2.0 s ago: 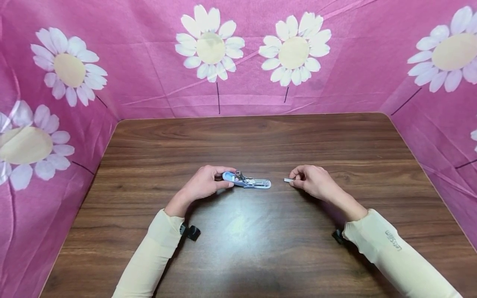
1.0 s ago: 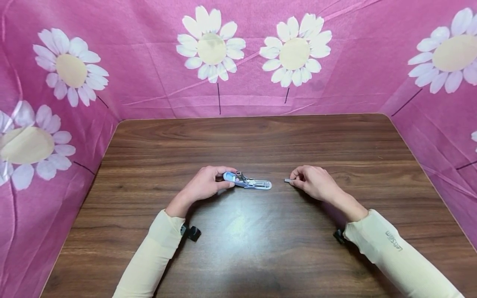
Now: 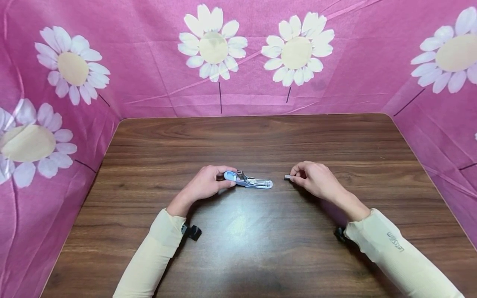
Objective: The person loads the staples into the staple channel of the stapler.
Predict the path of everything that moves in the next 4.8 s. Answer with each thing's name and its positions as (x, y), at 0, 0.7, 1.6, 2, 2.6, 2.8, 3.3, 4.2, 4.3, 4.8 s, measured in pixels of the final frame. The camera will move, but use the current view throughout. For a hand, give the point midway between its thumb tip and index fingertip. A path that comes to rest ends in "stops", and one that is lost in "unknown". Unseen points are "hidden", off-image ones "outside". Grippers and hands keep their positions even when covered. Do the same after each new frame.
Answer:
small silver strip of staples: (288, 177) (287, 174) (278, 177) (276, 176) (272, 177) (271, 178) (269, 178) (270, 175) (270, 175) (266, 179)
right hand: (298, 179) (297, 176) (287, 178) (285, 178) (281, 179) (280, 180) (277, 181) (276, 174) (276, 174) (271, 179)

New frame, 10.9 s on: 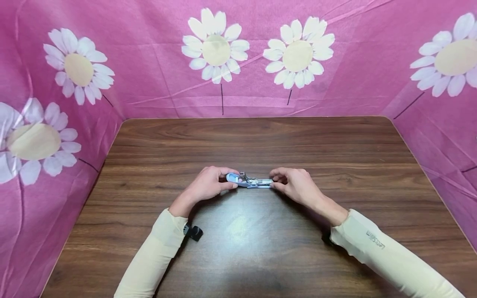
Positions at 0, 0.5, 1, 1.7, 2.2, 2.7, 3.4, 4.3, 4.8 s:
light blue stapler: (250, 182) (250, 182) (252, 183) (253, 181) (253, 182) (254, 182) (256, 182) (260, 180) (262, 181)
left hand: (243, 181) (243, 182) (245, 181) (247, 181) (247, 181) (248, 180) (252, 180) (262, 176) (269, 176)

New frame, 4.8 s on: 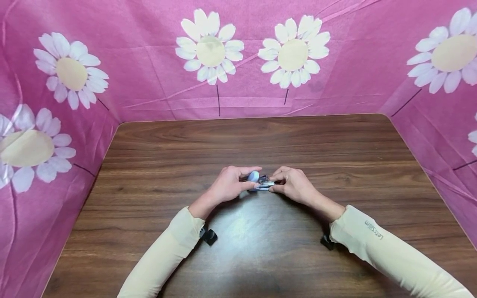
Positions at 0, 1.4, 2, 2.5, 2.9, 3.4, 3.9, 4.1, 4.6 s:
left hand: (266, 177) (276, 178) (277, 180) (278, 180) (277, 180) (264, 180) (266, 180) stops

